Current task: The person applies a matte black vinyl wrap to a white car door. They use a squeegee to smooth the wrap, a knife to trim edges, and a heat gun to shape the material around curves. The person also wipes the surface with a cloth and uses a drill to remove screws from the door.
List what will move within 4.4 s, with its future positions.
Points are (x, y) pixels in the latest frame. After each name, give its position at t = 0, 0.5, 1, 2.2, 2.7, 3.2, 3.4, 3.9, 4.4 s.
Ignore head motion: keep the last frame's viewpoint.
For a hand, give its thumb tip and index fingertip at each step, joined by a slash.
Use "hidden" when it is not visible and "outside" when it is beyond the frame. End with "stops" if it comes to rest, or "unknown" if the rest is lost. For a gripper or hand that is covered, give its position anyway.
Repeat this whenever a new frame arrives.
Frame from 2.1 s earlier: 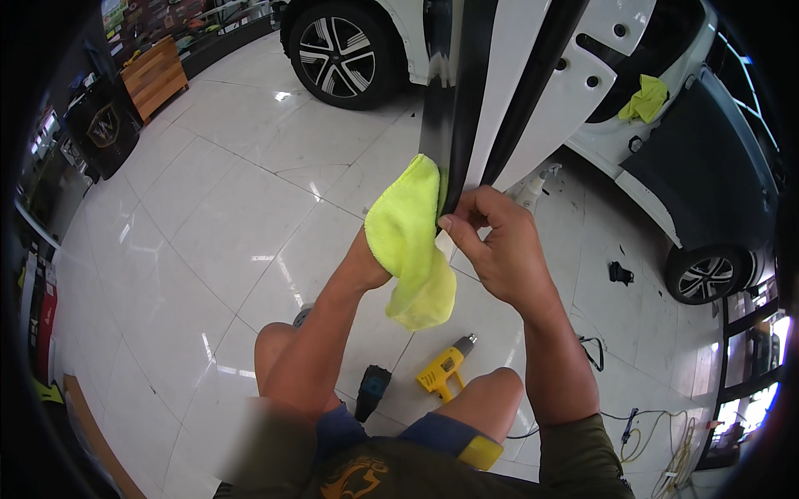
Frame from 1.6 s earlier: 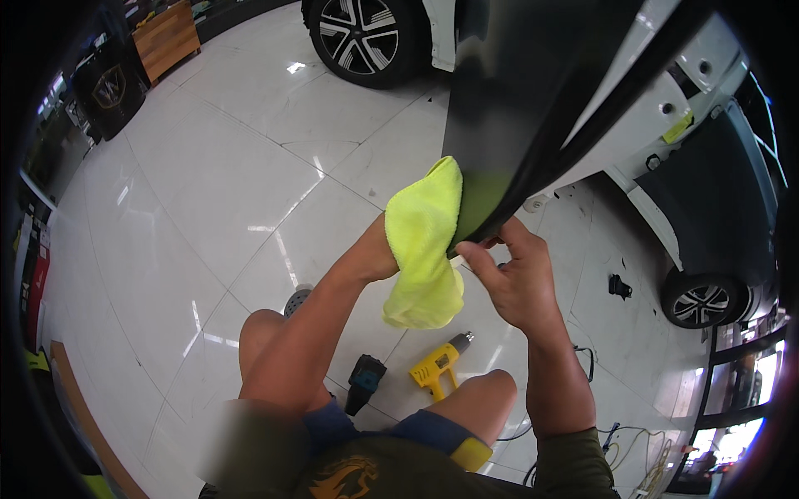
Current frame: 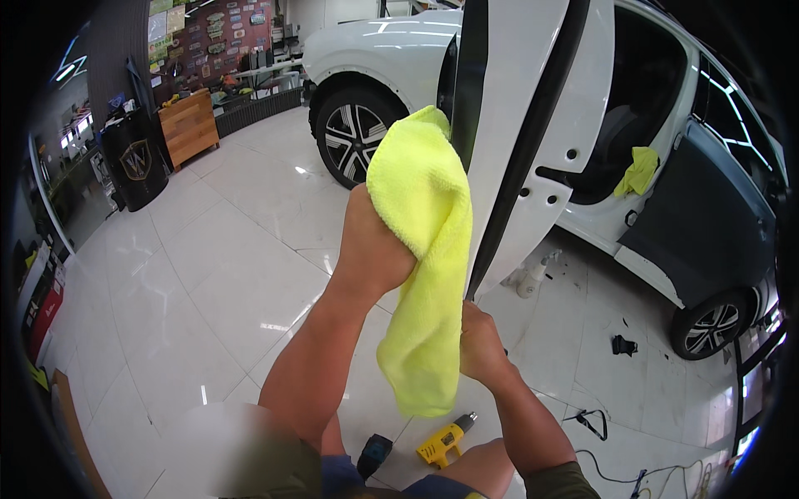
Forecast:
neon yellow microfiber cloth: (424, 249) (431, 191) (423, 137) (444, 215) (421, 238) (397, 239) (405, 305) (400, 251) (430, 348)
left hand: (452, 216)/(440, 176) (450, 93)/(441, 59) outside (462, 65)/(452, 67) (418, 123)/(418, 122) (407, 92)/(409, 88) (409, 232)/(417, 219) (399, 140)/(394, 103) (428, 326)/(431, 310)
right hand: (442, 327)/(440, 320) (471, 253)/(471, 246) (467, 257)/(466, 248) (546, 224)/(522, 239) (474, 374)/(468, 378) (441, 404)/(439, 408) (439, 406)/(438, 409) (431, 416)/(434, 417) (471, 386)/(468, 386)

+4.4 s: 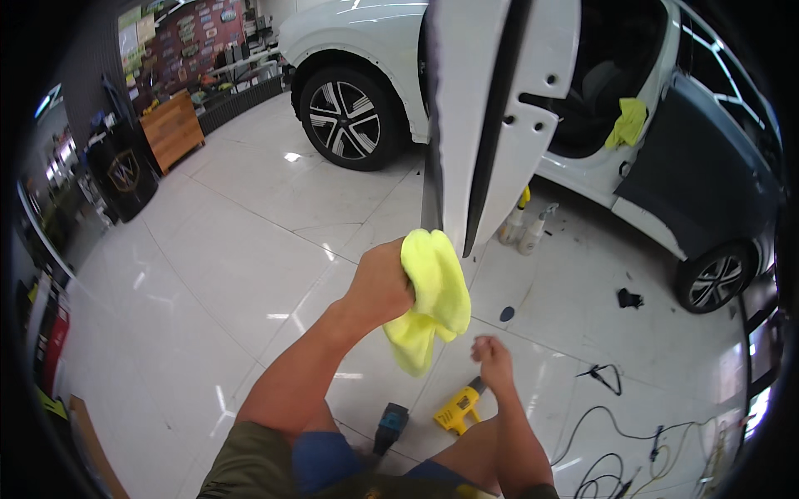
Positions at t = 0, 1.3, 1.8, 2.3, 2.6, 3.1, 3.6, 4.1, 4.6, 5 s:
neon yellow microfiber cloth: (431, 297) (285, 378) (278, 387) (286, 391) (299, 400) (310, 424) (293, 331) (294, 325) (287, 301) (287, 301)
yellow squeegee: hidden outside outside outside outside (497, 339) (480, 3) (374, 153) (390, 188) (367, 146)
left hand: (426, 274)/(427, 257) (308, 397)/(317, 390) (297, 402)/(305, 395) (249, 387)/(254, 380) (264, 386)/(266, 382) (348, 431)/(352, 422) (293, 354)/(295, 353) (314, 355)/(316, 351) (353, 311)/(370, 302) (442, 245)/(439, 191)
right hand: (478, 341)/(475, 343) (509, 182)/(537, 202) (487, 248)/(507, 256) (503, 366)/(513, 353) outside/(481, 489) (509, 375)/(525, 357) outside (445, 225)/(446, 219) (447, 260)/(447, 258) (427, 192)/(427, 183)

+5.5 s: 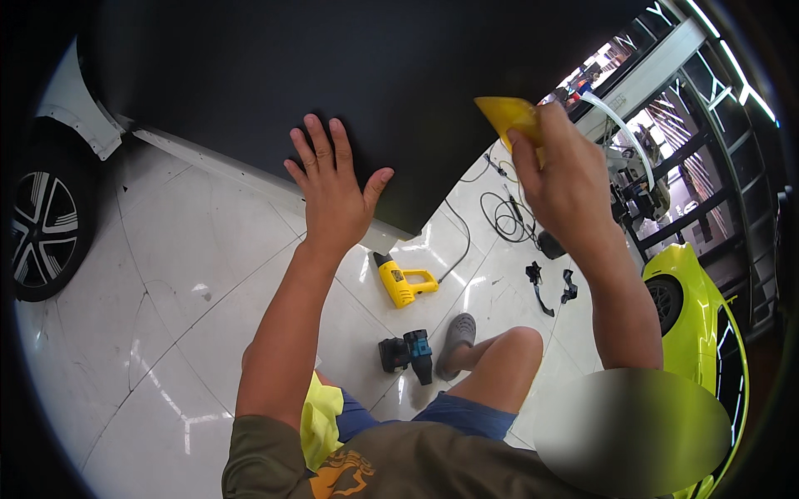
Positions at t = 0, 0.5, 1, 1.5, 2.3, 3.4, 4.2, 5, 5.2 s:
yellow squeegee: (512, 121) (485, 118) (470, 122) (464, 146) (452, 213) (448, 212) (475, 247) (465, 262) (470, 254)
right hand: (516, 145)/(534, 145) (509, 136)/(522, 130) (497, 141)/(511, 132) (490, 169)/(499, 158) (482, 216)/(476, 205) (456, 230)/(455, 218) (464, 253)/(463, 236) (446, 258)/(441, 251) (450, 254)/(444, 245)

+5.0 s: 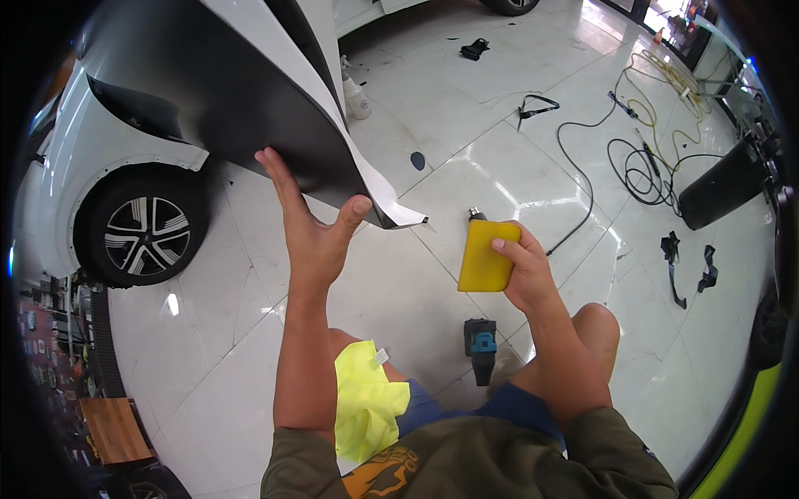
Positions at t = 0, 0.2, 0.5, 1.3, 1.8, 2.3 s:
yellow squeegee: (488, 256) (490, 245) (487, 247) (447, 273) (462, 272) (523, 265)
left hand: (373, 203)/(272, 153) (375, 199)/(281, 157) (374, 195)/(304, 164) (372, 245)/(294, 196) (347, 204)/(266, 165) (369, 165)/(259, 116)
right hand: (495, 239)/(493, 228) (499, 234)/(497, 220) (494, 236)/(492, 223) (451, 275)/(451, 262) (458, 268)/(461, 257) (526, 254)/(527, 246)

